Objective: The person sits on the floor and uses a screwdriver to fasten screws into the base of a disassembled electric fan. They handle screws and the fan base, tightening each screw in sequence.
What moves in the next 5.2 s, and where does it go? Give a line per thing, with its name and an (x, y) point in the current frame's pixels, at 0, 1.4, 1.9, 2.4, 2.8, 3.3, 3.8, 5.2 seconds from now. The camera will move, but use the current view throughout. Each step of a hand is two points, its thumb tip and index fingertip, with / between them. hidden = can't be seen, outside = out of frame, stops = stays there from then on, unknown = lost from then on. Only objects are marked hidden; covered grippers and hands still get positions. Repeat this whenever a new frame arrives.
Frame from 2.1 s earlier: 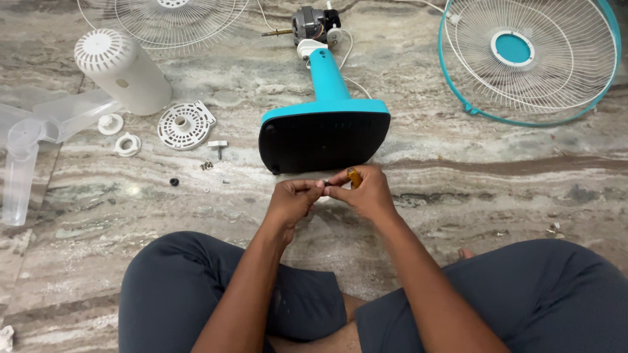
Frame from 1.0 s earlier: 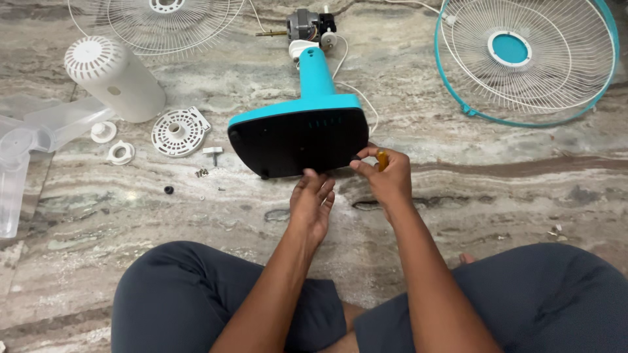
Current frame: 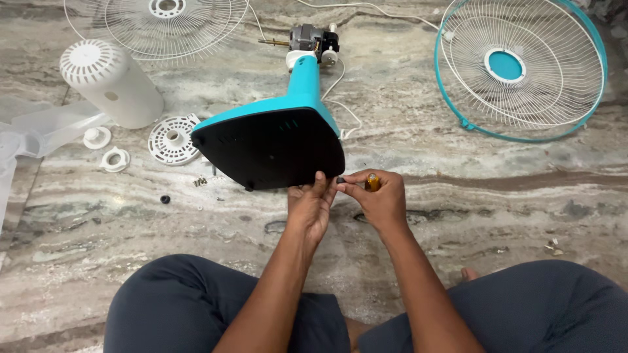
turquoise fan base with stand and motor: (275, 137) (285, 140) (285, 142) (286, 140) (289, 142) (291, 144) (297, 145) (300, 146)
yellow screwdriver: (373, 182) (378, 176) (380, 172) (366, 214) (368, 218) (367, 218) (364, 215) (375, 214)
black rubber foot with screw: (341, 180) (347, 175) (346, 179) (347, 178) (348, 179) (351, 183) (355, 184) (357, 184)
left hand: (322, 172)/(308, 169) (340, 175)/(339, 175) (340, 180)/(330, 172) (341, 180)/(333, 174) (343, 181)/(334, 174) (345, 183)/(332, 174) (351, 183)/(334, 174) (349, 186)/(326, 170)
right hand: (339, 185)/(345, 181) (346, 177)/(358, 181) (369, 170)/(369, 171) (369, 223)/(378, 210) (365, 225)/(373, 216) (363, 224)/(371, 216) (363, 222)/(364, 224) (374, 221)/(378, 214)

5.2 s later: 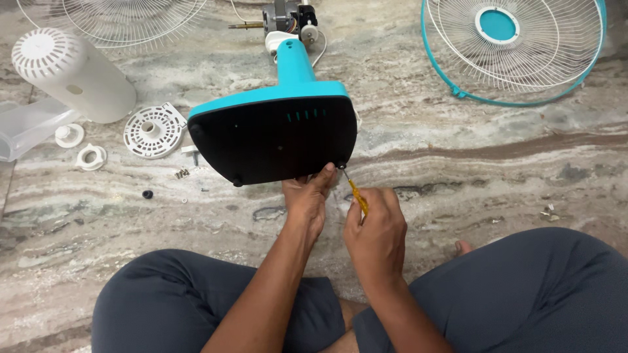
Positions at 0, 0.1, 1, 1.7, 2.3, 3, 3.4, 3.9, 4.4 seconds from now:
right hand: (357, 202)/(360, 193) (354, 201)/(357, 192) (353, 199)/(358, 187) (347, 201)/(360, 199) (349, 197)/(353, 199) (357, 192)/(355, 201) (351, 202)/(356, 194) (342, 199)/(345, 207) (346, 199)/(354, 193)

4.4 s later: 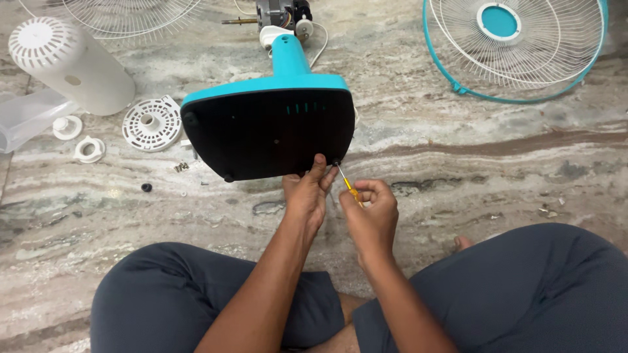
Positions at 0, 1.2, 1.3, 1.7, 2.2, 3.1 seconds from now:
right hand: (346, 193)/(354, 187) (345, 195)/(355, 190) (345, 194)/(354, 190) (344, 194)/(351, 193) (348, 183)/(349, 189) (353, 181)/(353, 188)

